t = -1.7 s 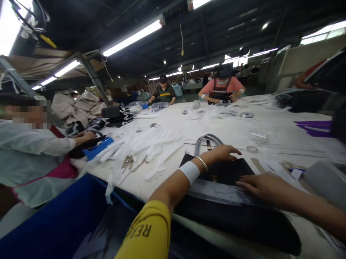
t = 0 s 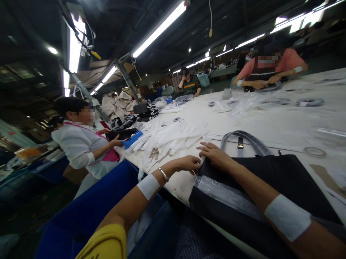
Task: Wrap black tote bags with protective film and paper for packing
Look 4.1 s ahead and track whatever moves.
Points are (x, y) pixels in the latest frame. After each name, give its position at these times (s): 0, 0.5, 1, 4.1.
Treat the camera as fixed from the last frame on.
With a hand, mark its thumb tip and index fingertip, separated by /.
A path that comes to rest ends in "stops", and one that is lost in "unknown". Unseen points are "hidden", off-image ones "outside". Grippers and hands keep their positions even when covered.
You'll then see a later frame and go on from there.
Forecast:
black tote bag: (259, 200) (259, 199) (259, 199) (239, 165)
left hand: (201, 169)/(200, 169) (195, 193)/(194, 189) (198, 188)/(195, 185) (188, 199)/(188, 202)
right hand: (213, 156)/(199, 156) (210, 159)/(203, 161) (209, 159)/(203, 163) (207, 163)/(204, 165)

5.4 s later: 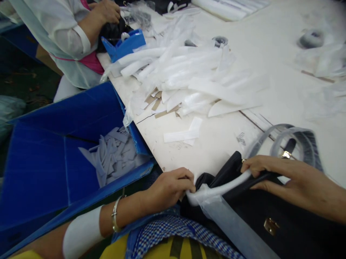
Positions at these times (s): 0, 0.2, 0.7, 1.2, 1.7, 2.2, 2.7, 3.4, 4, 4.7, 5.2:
black tote bag: (276, 219) (279, 222) (285, 251) outside outside (256, 229) (253, 223) (253, 232) outside outside (264, 242)
left hand: (184, 187)/(195, 195) (194, 194)/(198, 189) (200, 210)/(202, 184) (235, 232)/(268, 225) (236, 218)/(248, 204) (285, 207)/(271, 201) (282, 196)/(282, 188) (300, 211)/(269, 195) (320, 238)/(293, 220) (296, 220)/(278, 203) (271, 197)/(267, 186)
right hand: (252, 184)/(251, 175) (246, 183)/(247, 173) (230, 163)/(224, 148) (258, 246)/(259, 213) (324, 171)/(311, 165) (288, 160)/(288, 160) (302, 162)/(306, 162) (297, 164)/(309, 155) outside outside outside

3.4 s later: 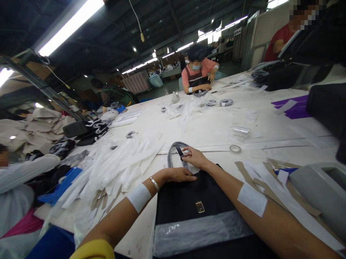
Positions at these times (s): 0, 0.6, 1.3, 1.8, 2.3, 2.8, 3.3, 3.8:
black tote bag: (205, 219) (205, 222) (206, 222) (205, 221) (218, 231) (216, 230) (208, 224) (207, 227)
left hand: (198, 179)/(191, 185) (196, 186)/(193, 188) (193, 187)/(190, 186) (192, 185)/(189, 180) (184, 191)/(186, 186) outside/(201, 238) (196, 253)/(202, 228) (189, 247)/(205, 235)
right hand: (184, 159)/(183, 151) (181, 158)/(177, 148) (186, 151)/(185, 147) (186, 152)/(185, 150) (195, 194)/(192, 198) (213, 218)/(198, 223) (231, 252)/(207, 225) (234, 234)/(210, 226)

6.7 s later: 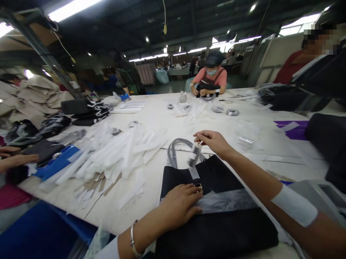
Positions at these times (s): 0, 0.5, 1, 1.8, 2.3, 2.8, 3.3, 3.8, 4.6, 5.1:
black tote bag: (214, 205) (198, 207) (198, 207) (190, 197) (195, 187) (196, 187) (199, 189) (197, 201) (198, 207) (200, 207)
coiled film-wrapped shoulder strap: (195, 153) (188, 164) (183, 150) (194, 149) (199, 146) (195, 148) (192, 149) (196, 145) (202, 145) (200, 145)
left hand: (202, 210)/(207, 193) (184, 168)/(180, 164) (183, 147)/(178, 153) (177, 142)/(175, 138) (181, 138)/(180, 140) (179, 127)/(176, 136) (185, 116)/(184, 126) (197, 139)/(194, 138) (196, 142)/(195, 139) (191, 148)/(193, 143)
right hand: (196, 135)/(194, 136) (199, 144)/(195, 144) (191, 151)/(190, 156) (198, 145)/(195, 147) (203, 143)/(201, 144) (199, 144)/(198, 147) (194, 145)/(193, 148) (196, 145)/(194, 147) (201, 146)/(200, 145) (199, 147)/(196, 146)

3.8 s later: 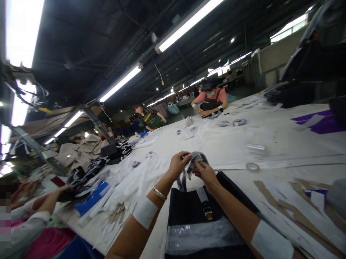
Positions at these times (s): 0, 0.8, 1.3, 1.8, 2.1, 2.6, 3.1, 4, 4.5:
black tote bag: (208, 227) (209, 234) (214, 237) (217, 242) (219, 238) (222, 239) (221, 237) (217, 238) (216, 243)
coiled film-wrapped shoulder strap: (194, 162) (199, 160) (198, 161) (195, 162) (198, 163) (199, 167) (194, 164) (193, 164) (188, 164)
brown paper strip: hidden hidden hidden (271, 202) (263, 198) (260, 194) (220, 178) (196, 174) (195, 170)
left hand: (192, 155)/(192, 155) (192, 159)/(192, 156) (192, 165)/(193, 161) (189, 166)/(188, 160) (193, 168)/(192, 162) (196, 172)/(194, 165) (189, 168)/(189, 164) (186, 168)/(187, 163) (181, 166)/(184, 162)
right hand: (193, 161)/(193, 164) (196, 161)/(196, 160) (195, 163)/(194, 162) (200, 170)/(201, 169) (268, 195)/(272, 195) (264, 192)/(270, 193) (222, 178)/(226, 179) (196, 170)/(199, 171) (199, 169)/(199, 168)

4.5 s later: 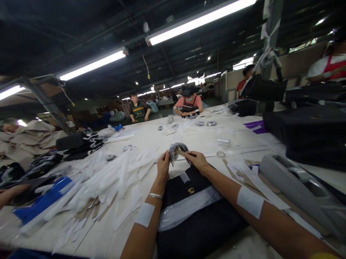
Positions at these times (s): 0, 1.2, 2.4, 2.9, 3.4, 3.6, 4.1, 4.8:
coiled film-wrapped shoulder strap: (175, 151) (185, 152) (184, 153) (185, 152) (186, 153) (186, 153) stops
brown paper strip: (183, 154) (177, 152) (174, 156) (174, 156) (177, 157) (179, 157) (182, 157) (184, 156)
left hand: (169, 152)/(171, 150) (179, 155)/(180, 151) (180, 155)/(180, 152) (180, 155)/(180, 151) (180, 156)/(180, 152) (182, 157)/(181, 153) (182, 156)/(184, 155) (184, 158)/(185, 155)

